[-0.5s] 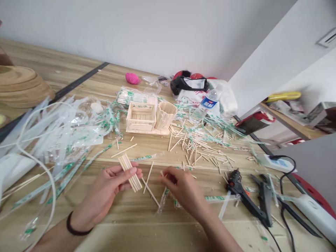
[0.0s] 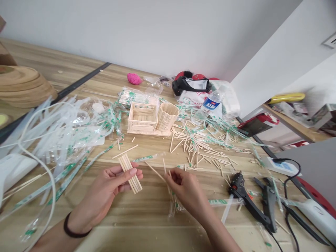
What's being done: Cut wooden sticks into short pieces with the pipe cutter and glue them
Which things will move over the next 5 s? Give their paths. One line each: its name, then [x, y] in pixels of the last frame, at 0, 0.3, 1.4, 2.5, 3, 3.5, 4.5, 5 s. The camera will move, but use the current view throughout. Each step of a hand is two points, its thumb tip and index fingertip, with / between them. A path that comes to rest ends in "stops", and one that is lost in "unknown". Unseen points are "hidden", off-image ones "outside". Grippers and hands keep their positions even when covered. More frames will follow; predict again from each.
bundle of short wooden sticks: [130, 174] [131, 174] [135, 181] [141, 189] [141, 190] [137, 181] [141, 182] [146, 187]
short wooden stick: [166, 174] [164, 169] [155, 163] stops
short wooden stick: hidden hidden hidden [148, 183] [148, 178] [142, 173] [150, 178] hidden
left hand: [137, 170]/[139, 167] [137, 170]/[139, 167] [143, 176]/[144, 174] [151, 186]/[155, 183] [150, 187]/[154, 185] [145, 178]/[148, 175] [146, 186]/[145, 196] [148, 191]/[156, 189]
right hand: [165, 174]/[170, 185] [165, 175]/[166, 181] [183, 145]/[182, 142] [154, 190]/[142, 184] [154, 190]/[140, 182] [152, 191]/[146, 181] [149, 189]/[149, 179] [152, 188]/[151, 192]

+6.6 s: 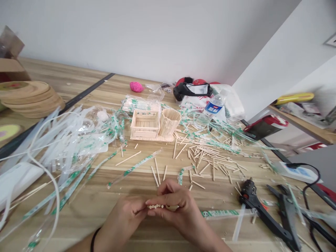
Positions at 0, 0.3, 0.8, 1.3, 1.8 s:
bundle of short wooden sticks: [155, 206] [155, 207] [156, 203] [152, 197] [144, 192]
left hand: [154, 206]/[158, 217] [156, 208]/[163, 211] [154, 204]/[156, 218] [158, 201]/[159, 206] [151, 189]/[154, 180]
right hand: [149, 213]/[144, 202] [150, 212]/[144, 202] [149, 210]/[145, 201] [150, 212]/[148, 188] [149, 216]/[152, 174]

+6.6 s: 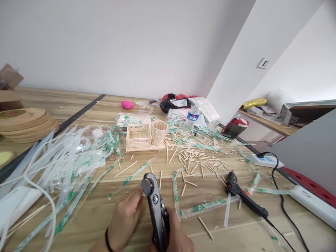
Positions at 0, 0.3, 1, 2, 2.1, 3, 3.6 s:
black and grey pipe cutter: hidden [154, 204] [178, 195] [163, 209] [163, 210] [155, 202] [165, 197]
left hand: [139, 194]/[148, 195] [138, 193]/[147, 191] [153, 191]/[155, 190] [145, 198]/[152, 197] [145, 197]/[151, 195] [139, 193]/[143, 191] [147, 190]/[151, 193]

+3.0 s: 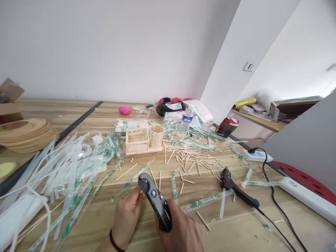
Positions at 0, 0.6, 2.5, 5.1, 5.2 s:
bundle of short wooden sticks: [141, 192] [143, 189] [152, 200] hidden [147, 198]
black and grey pipe cutter: [156, 200] [164, 195] [173, 208] [262, 190] [262, 190]
left hand: [141, 192]/[144, 191] [148, 189]/[151, 192] [155, 200]/[159, 207] unknown
right hand: [166, 215]/[164, 213] [160, 213]/[167, 212] [177, 238]/[185, 228] [194, 154]/[194, 151] [195, 153]/[194, 153]

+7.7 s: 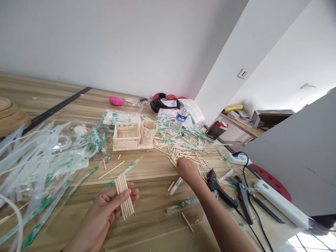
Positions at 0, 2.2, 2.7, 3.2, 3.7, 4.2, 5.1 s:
bundle of short wooden sticks: [124, 196] hidden hidden [124, 197] [125, 199] [133, 197] [140, 201]
short wooden stick: hidden hidden hidden [161, 151] [156, 173] [140, 195] hidden
right hand: [175, 166]/[177, 164] [170, 152]/[171, 149] [168, 148]/[169, 144] [165, 140]/[163, 143] [159, 157]/[159, 161] [140, 193]/[141, 193] [139, 204]/[137, 199]

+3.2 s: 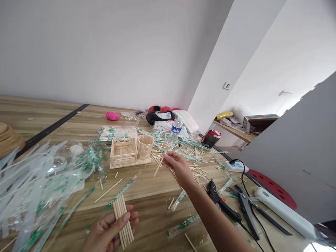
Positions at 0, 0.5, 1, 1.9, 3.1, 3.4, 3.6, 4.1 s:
bundle of short wooden sticks: [123, 221] [124, 224] [132, 220] [140, 224] [141, 229] [140, 228] [141, 227] [145, 228]
short wooden stick: [159, 166] [155, 192] [140, 217] hidden hidden hidden hidden hidden
left hand: [133, 211]/[134, 206] [133, 213]/[136, 210] [140, 223]/[144, 220] [144, 229]/[148, 234] [146, 233]/[145, 244] [148, 232]/[147, 245] [148, 232]/[150, 243] [156, 238]/[150, 242]
right hand: [163, 154]/[160, 157] [157, 174]/[157, 178] [140, 215]/[141, 215] [139, 228]/[137, 222] [138, 238]/[133, 228] [138, 239]/[132, 227] [136, 243]/[132, 224] [139, 241]/[134, 227]

